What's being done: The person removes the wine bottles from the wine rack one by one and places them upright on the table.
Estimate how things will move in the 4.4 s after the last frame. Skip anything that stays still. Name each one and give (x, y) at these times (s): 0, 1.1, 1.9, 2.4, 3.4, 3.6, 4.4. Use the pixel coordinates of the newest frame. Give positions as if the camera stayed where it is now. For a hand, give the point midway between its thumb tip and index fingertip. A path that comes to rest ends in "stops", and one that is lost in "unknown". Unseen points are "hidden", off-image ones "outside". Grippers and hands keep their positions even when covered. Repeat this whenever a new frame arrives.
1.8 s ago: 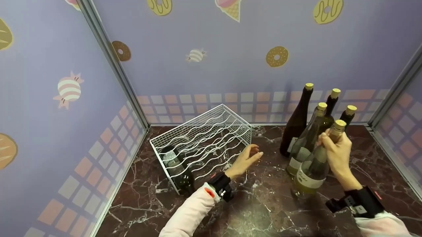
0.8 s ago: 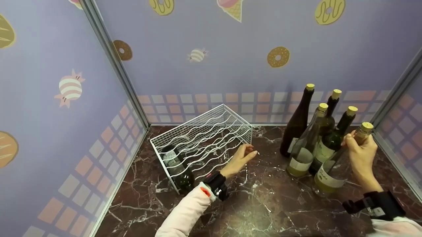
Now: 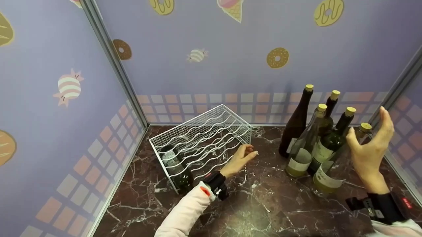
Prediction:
left hand: (252, 147) (210, 131) (155, 143) (155, 153) stops
right hand: (363, 118) (259, 138) (248, 154) (232, 161) (191, 186) (189, 187) (190, 190)

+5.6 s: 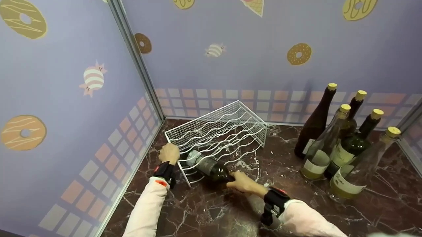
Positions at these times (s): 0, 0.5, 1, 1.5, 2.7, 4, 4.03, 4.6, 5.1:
dark green wine bottle with grey label: (212, 169) (227, 170) (242, 171) (256, 168) (265, 166) (264, 168) (264, 168) (262, 166) (260, 160)
left hand: (170, 146) (170, 145) (171, 145) (171, 146) (236, 142) (254, 167) (254, 167) (251, 166) (251, 162)
right hand: (227, 181) (245, 183) (266, 182) (283, 176) (295, 173) (292, 173) (292, 173) (288, 150) (302, 125)

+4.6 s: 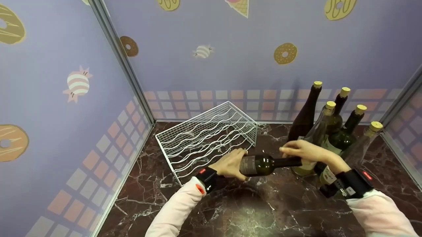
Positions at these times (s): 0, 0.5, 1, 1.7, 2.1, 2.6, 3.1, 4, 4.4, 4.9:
dark green wine bottle with grey label: (254, 165) (252, 159) (256, 155) (264, 157) (269, 156) (285, 160) (303, 166) (316, 166) stops
left hand: (243, 165) (243, 162) (249, 161) (257, 162) (263, 163) (265, 159) (255, 152) (248, 151) stops
right hand: (278, 149) (291, 123) (286, 124) (275, 128) (278, 125) (288, 131) (305, 135) (316, 136) stops

